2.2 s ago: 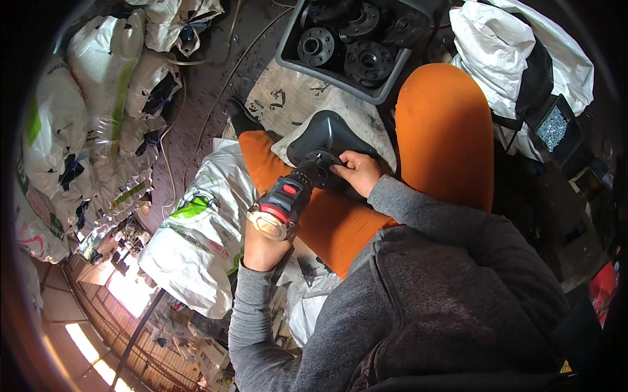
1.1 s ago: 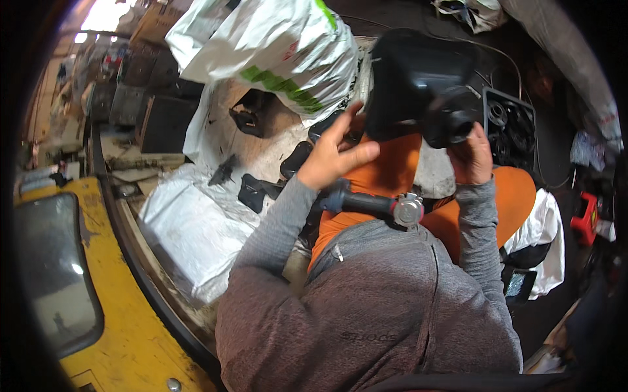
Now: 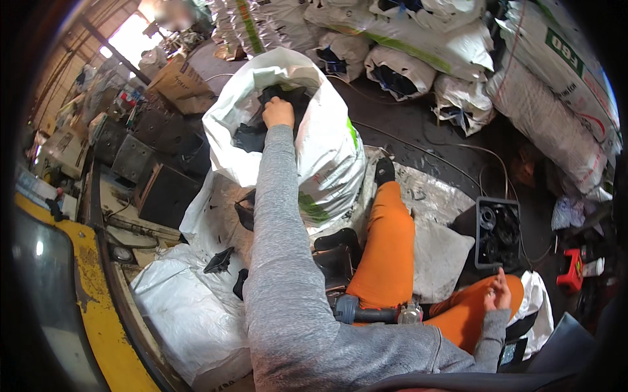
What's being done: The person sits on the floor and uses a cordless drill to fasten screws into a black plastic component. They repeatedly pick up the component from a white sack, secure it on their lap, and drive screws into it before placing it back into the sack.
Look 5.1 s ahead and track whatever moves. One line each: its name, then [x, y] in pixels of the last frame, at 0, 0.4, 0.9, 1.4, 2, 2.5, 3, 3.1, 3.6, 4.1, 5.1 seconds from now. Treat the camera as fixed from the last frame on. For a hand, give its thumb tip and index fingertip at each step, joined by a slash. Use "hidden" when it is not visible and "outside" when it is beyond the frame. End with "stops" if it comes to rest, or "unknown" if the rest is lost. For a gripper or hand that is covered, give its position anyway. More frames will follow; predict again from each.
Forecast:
red and gray cordless drill: [381, 315] [381, 315] [381, 315] [386, 318] [382, 309] [399, 279] [426, 293] [425, 293] [421, 278] [416, 243] [422, 226]
square black plastic horn: [286, 103] [318, 81] [439, 250] [445, 255] [445, 255] [445, 255] [445, 255] [445, 255] [445, 255] [446, 256] [451, 259]
left hand: [287, 104]/[284, 102] [304, 97]/[298, 89] [443, 284]/[457, 267] [374, 323]/[394, 299] [382, 323]/[388, 295] [400, 302]/[407, 289] [427, 310]/[437, 298] [425, 311]/[437, 293] [423, 296]/[434, 279] [416, 263]/[419, 248] [418, 246]/[420, 238]
right hand: [499, 284]/[501, 267] [499, 274]/[505, 256] [498, 269]/[497, 257] [494, 241]/[494, 244] [447, 254]/[448, 259] [461, 267]/[459, 250] [455, 267]/[456, 254] [454, 267]/[455, 255] [457, 265]/[451, 262] [445, 253]/[440, 255] [440, 243]/[436, 248]

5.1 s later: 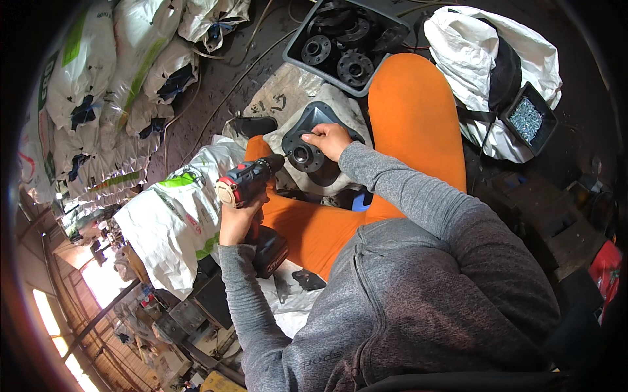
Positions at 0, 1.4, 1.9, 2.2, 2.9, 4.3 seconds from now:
red and gray cordless drill: [246, 182] [262, 221] [277, 229] [275, 231] [278, 232] [277, 237]
left hand: [262, 196]/[259, 187] [284, 232]/[277, 217] [299, 247]/[294, 233] [293, 252]/[288, 237] [295, 253]/[288, 237] [291, 256]/[283, 234]
right hand: [302, 139]/[312, 140] [335, 140]/[320, 109] [342, 176]/[303, 139] [344, 185]/[297, 155] [346, 191]/[292, 168] [344, 197]/[291, 166]

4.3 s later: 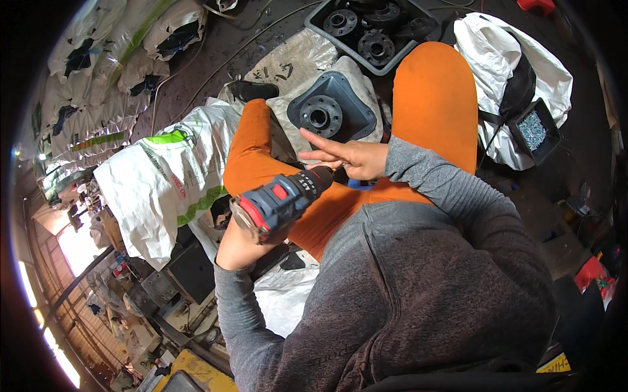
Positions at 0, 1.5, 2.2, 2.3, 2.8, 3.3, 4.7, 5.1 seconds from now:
red and gray cordless drill: [278, 204] [284, 157] [261, 177] [268, 195] [284, 204] [283, 203] [266, 205] [269, 206]
left hand: [291, 227]/[285, 202] [286, 178]/[286, 161] [285, 192]/[272, 173] [287, 208]/[274, 190] [299, 218]/[286, 201] [294, 219]/[281, 202] [282, 224]/[282, 212] [287, 224]/[286, 210]
right hand: [352, 171]/[302, 130] [328, 117]/[334, 120] [350, 90]/[355, 76] [436, 69]/[437, 58] [516, 130]/[516, 119] [518, 128]/[519, 123] [345, 139]/[337, 139] [341, 139]/[335, 144]

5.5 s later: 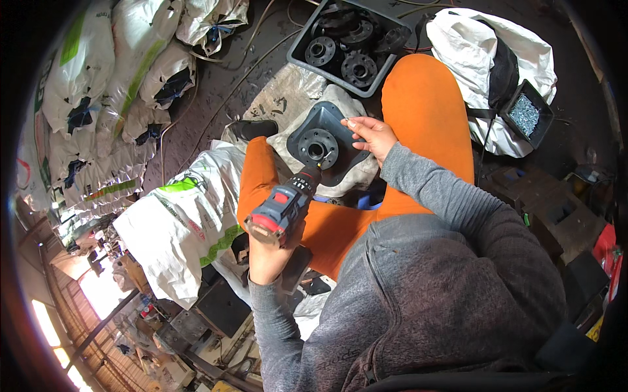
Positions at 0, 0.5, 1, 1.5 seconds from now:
red and gray cordless drill: [280, 211] [292, 185] [307, 188] [268, 190]
left hand: [301, 224]/[297, 209] [304, 202]/[298, 183] [312, 205]/[304, 174] [294, 206]/[286, 193]
right hand: [347, 122]/[342, 123] [309, 128]/[309, 129] [311, 130]/[310, 131] [312, 125]/[308, 122]

